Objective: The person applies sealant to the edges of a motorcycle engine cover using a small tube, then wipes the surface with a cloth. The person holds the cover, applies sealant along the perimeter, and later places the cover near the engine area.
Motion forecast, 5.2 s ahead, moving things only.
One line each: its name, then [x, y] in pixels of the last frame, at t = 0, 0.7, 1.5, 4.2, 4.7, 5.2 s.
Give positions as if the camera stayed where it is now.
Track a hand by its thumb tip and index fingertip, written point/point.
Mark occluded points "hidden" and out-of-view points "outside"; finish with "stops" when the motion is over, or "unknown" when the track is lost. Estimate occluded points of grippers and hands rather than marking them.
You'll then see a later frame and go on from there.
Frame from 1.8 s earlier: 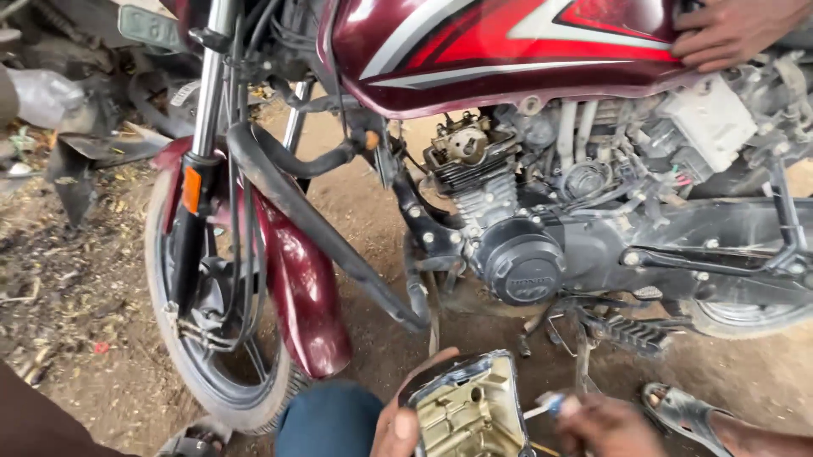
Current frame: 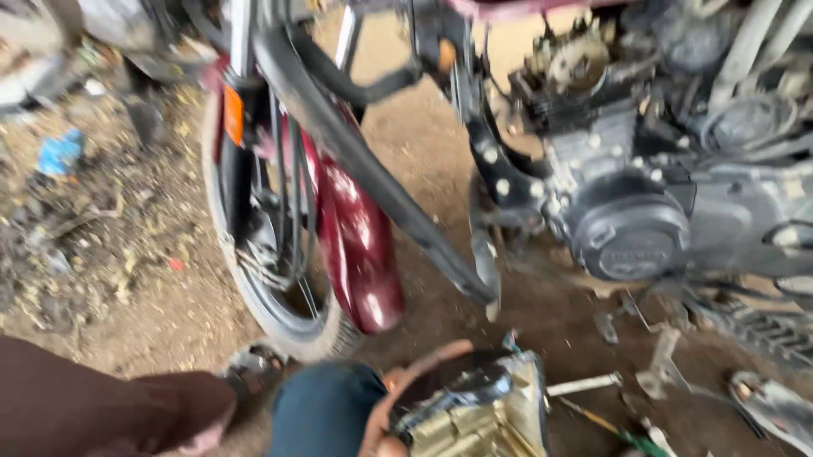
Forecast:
black engine cover with gold interior: [470, 416] [531, 428] [536, 426] outside hidden hidden
left hand: [375, 430]/[453, 350] [481, 450]/[510, 363] [506, 449]/[523, 367] [407, 438]/[502, 414] unknown
right hand: [501, 434]/[501, 421] outside/[605, 438] [562, 435]/[614, 389] outside outside outside

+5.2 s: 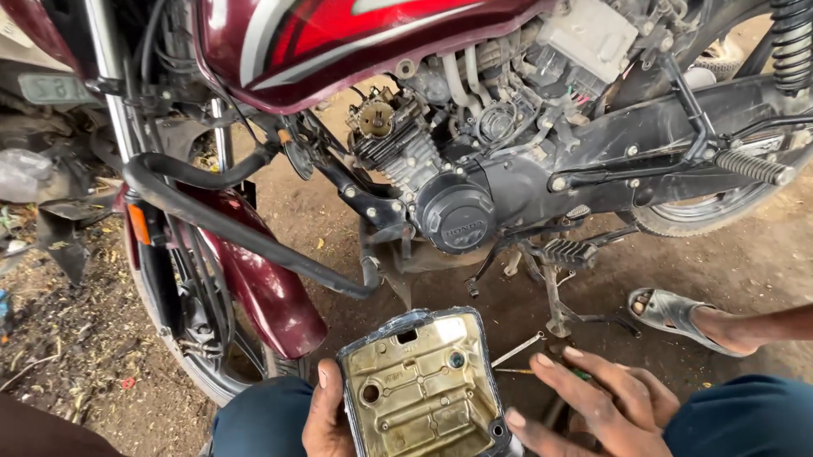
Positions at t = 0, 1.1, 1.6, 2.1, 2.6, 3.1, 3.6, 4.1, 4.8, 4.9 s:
black engine cover with gold interior: hidden [455, 364] [471, 351] [433, 310] [429, 317] [430, 318] [426, 320] [429, 325] [436, 311] [440, 310]
right hand: [534, 442]/[513, 413] [510, 350]/[457, 336] [476, 311]/[456, 293] [427, 276]/[415, 281] [444, 259]/[420, 284] [439, 290]/[426, 298] [444, 288]/[428, 295] [443, 294]/[435, 298] [484, 259]/[480, 247] [478, 269]/[471, 260]

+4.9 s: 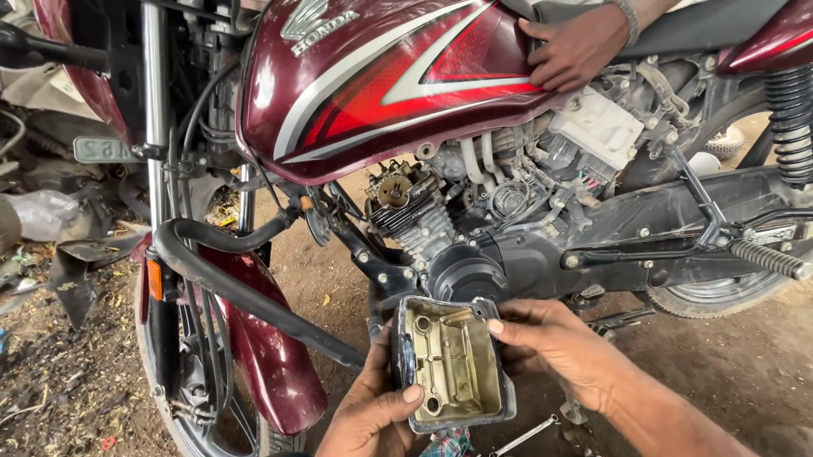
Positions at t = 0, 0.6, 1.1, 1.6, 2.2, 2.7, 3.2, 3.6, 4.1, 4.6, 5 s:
black engine cover with gold interior: [452, 363] [443, 360] [434, 355] [412, 343] [409, 263] [420, 232] [407, 226] [401, 224] [391, 205] [386, 201] [382, 199]
left hand: [415, 388]/[403, 323] [404, 396]/[410, 322] [410, 407]/[416, 309] [387, 381]/[411, 308] [421, 319]/[364, 216] [427, 277]/[394, 175] [410, 268]/[397, 170] [398, 261]/[398, 177] [381, 238]/[377, 151] [377, 232]/[369, 157] [371, 229]/[360, 161]
right hand: [491, 324]/[484, 314] [495, 318]/[475, 307] [484, 306]/[466, 302] [470, 313]/[454, 291] [461, 271]/[447, 263] [440, 237]/[435, 233] [419, 237]/[420, 235] [414, 235]/[414, 236] [403, 210]/[404, 214] [400, 199]/[399, 205] [398, 196]/[403, 195]

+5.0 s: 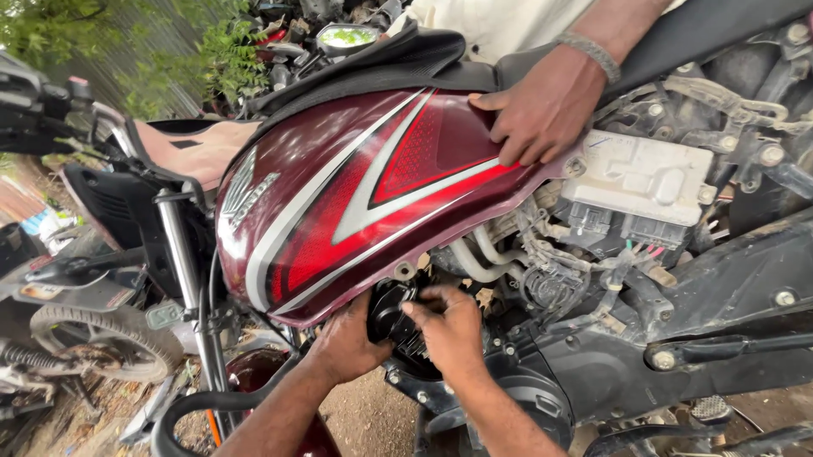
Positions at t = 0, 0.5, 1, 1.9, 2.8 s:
black engine cover with gold interior: [393, 311] [389, 313] [398, 314] [397, 309] [400, 294]
left hand: [387, 347]/[365, 273] [384, 343]/[361, 281] [385, 352]/[358, 322] [391, 331]/[356, 306] [388, 314]/[364, 286]
right hand: [406, 307]/[415, 302] [397, 295]/[396, 278] [412, 292]/[416, 276] [411, 284]/[415, 276] [414, 271]/[412, 262]

